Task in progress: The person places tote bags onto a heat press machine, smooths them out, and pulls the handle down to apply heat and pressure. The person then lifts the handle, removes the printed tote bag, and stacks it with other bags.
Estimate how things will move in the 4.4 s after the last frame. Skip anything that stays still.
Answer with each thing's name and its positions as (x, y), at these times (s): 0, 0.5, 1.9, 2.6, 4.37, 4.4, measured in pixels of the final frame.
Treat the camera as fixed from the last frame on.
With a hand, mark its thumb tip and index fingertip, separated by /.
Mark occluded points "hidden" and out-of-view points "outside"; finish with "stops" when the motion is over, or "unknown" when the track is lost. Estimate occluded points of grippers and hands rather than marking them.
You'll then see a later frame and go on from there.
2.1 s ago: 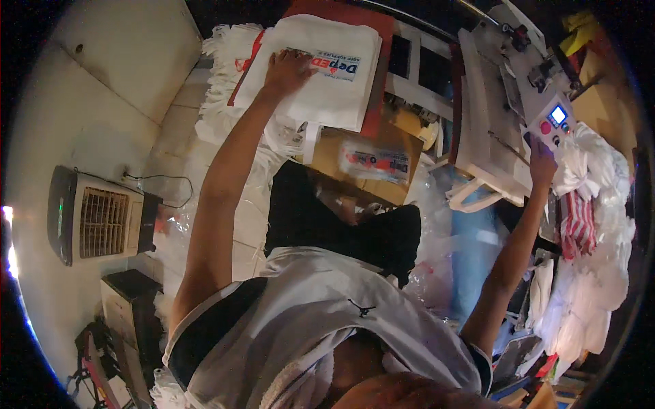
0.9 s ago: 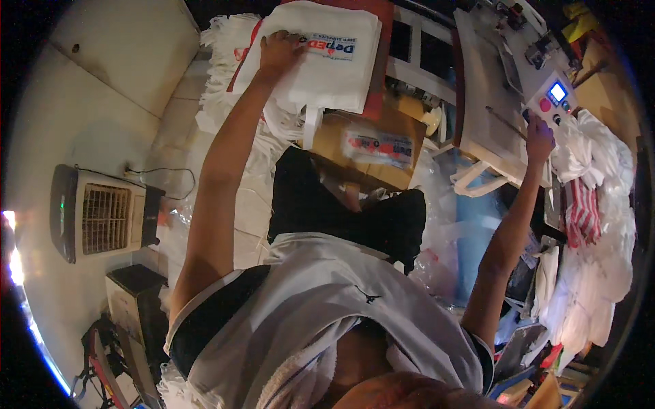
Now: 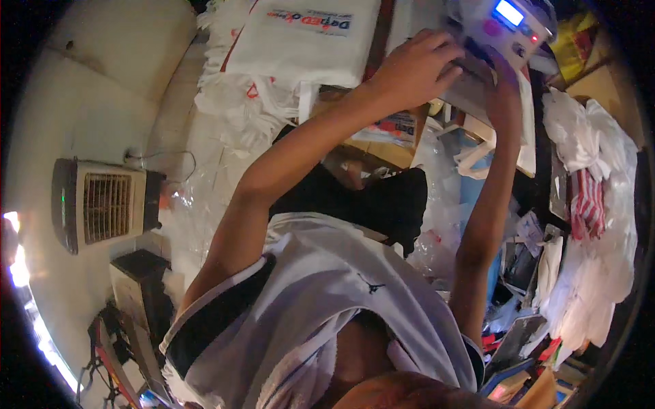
heat press head with control box: (476, 56) (409, 40) (330, 1) stops
white tote bag: hidden hidden hidden hidden (536, 156) (533, 142)
clear logo transfer film: hidden (512, 104) (520, 123) hidden hidden hidden
left hand: (455, 70)/(454, 52) (410, 36)/(409, 6) (465, 131)/(473, 108) outside (522, 125)/(516, 116) (519, 115)/(513, 105)
right hand: (492, 68)/(494, 57) (484, 144)/(479, 140) (535, 140)/(537, 140) (432, 270)/(429, 272) (543, 275)/(550, 256) (546, 251)/(546, 233)

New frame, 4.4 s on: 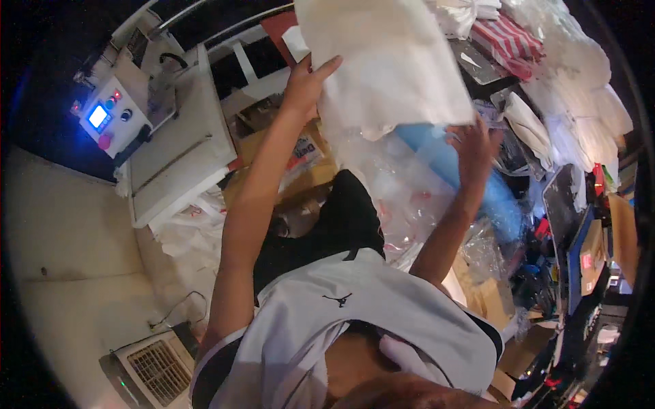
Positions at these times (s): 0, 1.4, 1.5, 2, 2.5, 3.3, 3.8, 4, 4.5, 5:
white tote bag: (384, 61) (356, 56) (353, 55) stops
clear logo transfer film: hidden hidden hidden hidden hidden (288, 164) (267, 177) (276, 182) (325, 28) (349, 50)
left hand: (341, 61)/(336, 56) (346, 85)/(359, 99) (336, 88)/(345, 103) (340, 111)/(335, 95) (336, 108)/(317, 89) (269, 181)/(255, 185) (252, 193)/(254, 197) (257, 210)/(261, 211) (274, 218)/(277, 218) (278, 218)/(280, 221)
right hand: (489, 132)/(474, 116) (420, 70)/(423, 66) (414, 72)/(419, 69) (414, 76)/(424, 68) (416, 73)/(420, 66) (395, 129)/(391, 131) (309, 181)/(310, 185) (282, 186)/(280, 187) (347, 34)/(350, 31) (363, 48)/(370, 56)

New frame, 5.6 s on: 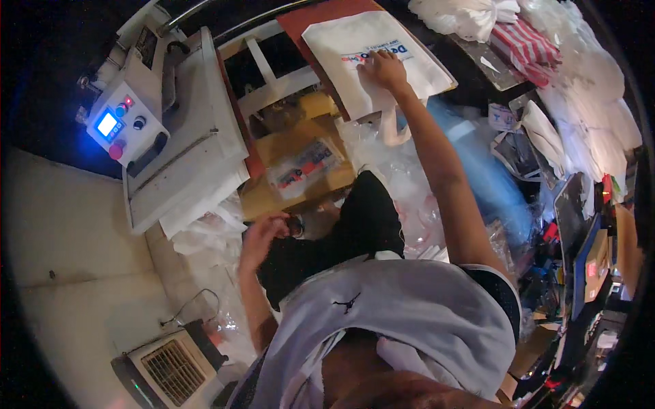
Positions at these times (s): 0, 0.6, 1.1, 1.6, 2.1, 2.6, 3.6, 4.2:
heat press head with control box: (169, 128) (166, 126) (203, 92) (300, 63) (372, 57) (392, 64) (378, 46) (378, 46)
clear logo transfer film: (376, 55) (403, 61) (403, 61) (403, 61) hidden hidden hidden hidden
left hand: (275, 223)/(280, 218) (158, 147)/(153, 138) (201, 110)/(194, 102) (234, 172)/(235, 164) (189, 193)/(190, 187) (155, 168)/(149, 166) (164, 175)/(154, 178) (163, 169)/(154, 172)
right hand: (360, 67)/(371, 52) (358, 65)/(368, 51) (334, 109)/(335, 93) (268, 69)/(284, 59) (371, 34)/(375, 29) (397, 26)/(403, 26) (392, 29)/(397, 24) (399, 28)/(399, 22)

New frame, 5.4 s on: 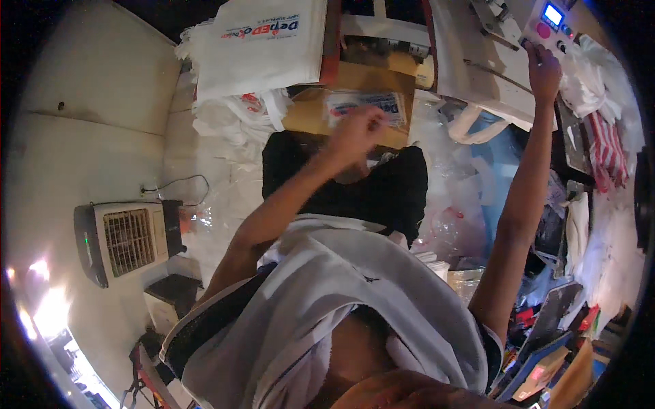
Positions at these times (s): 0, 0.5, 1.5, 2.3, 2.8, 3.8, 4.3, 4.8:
stack of printed white tote bags: (261, 43) (261, 43) (264, 36) (315, 79) (527, 296) (464, 294) (470, 299) (470, 299)
white tote bag: hidden hidden hidden hidden (414, 303) (414, 303) (414, 309) (473, 256)
left hand: (385, 129)/(383, 120) (301, 83)/(292, 64) (308, 75)/(302, 58) (312, 176)/(319, 159) (493, 241)/(519, 253) (349, 118)/(352, 111) (321, 135)/(324, 127) (402, 174)/(398, 192)
right hand: (528, 45)/(532, 45) (529, 45)/(534, 46) (436, 58)/(437, 57) (369, 29)/(378, 28) (541, 351)/(549, 354) (440, 320)/(440, 325) (422, 276)/(430, 283) (483, 268)/(486, 263)

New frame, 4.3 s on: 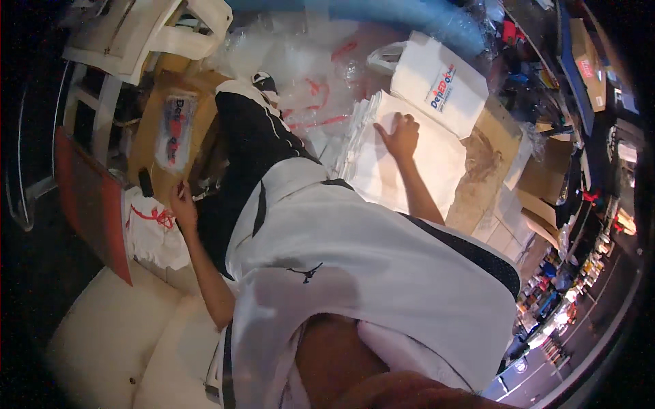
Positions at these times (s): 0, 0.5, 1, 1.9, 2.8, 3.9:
white tote bag: (409, 158) (317, 91) (81, 255) (90, 236) (96, 232) (95, 230)
left hand: (186, 185)/(181, 178) (212, 140)/(239, 142) (90, 218)/(92, 197) (108, 281)/(109, 261) (131, 258)/(136, 253) (201, 154)/(215, 151)
right hand: (383, 124)/(399, 118) (376, 65)/(377, 56) (186, 56)/(181, 40) (96, 169)/(96, 158) (99, 174)/(93, 156) (196, 89)/(199, 87)

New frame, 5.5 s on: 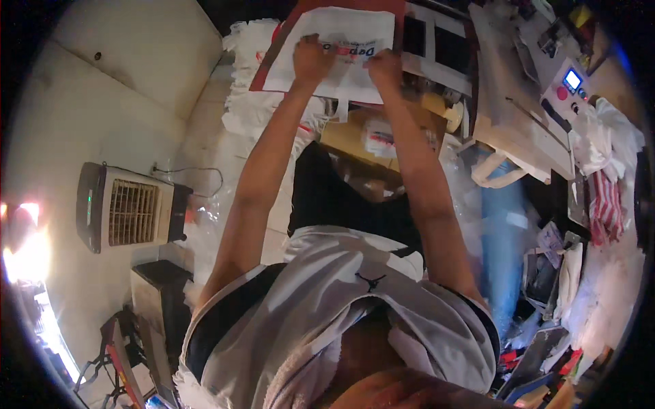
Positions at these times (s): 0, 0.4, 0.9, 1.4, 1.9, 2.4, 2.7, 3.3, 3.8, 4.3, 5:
heat press head with control box: (527, 92) (527, 92) (527, 92) (527, 92) (514, 80) (473, 76) (476, 61) (447, 32) stops
clear logo transfer film: hidden hidden hidden hidden hidden (540, 121) (540, 121) (521, 114) (527, 121) (533, 214) hidden
left hand: (331, 44)/(309, 33) (347, 60)/(320, 43) (347, 56)/(319, 42) (351, 56)/(327, 40) (380, 99)/(373, 87) (424, 233)/(425, 228) (445, 194)/(450, 185) (487, 147)/(491, 129) (488, 147)/(491, 131) (487, 135)/(488, 119) (322, 11)/(304, 7)
right hand: (371, 57)/(379, 55) (489, 78)/(496, 77) (551, 117)/(556, 120) (550, 108)/(562, 107) (534, 95)/(543, 97) (478, 76)/(486, 64) (438, 63)/(445, 43) (488, 98)/(494, 101) (537, 130)/(540, 133) (527, 246)/(523, 247) (543, 184)/(549, 189)

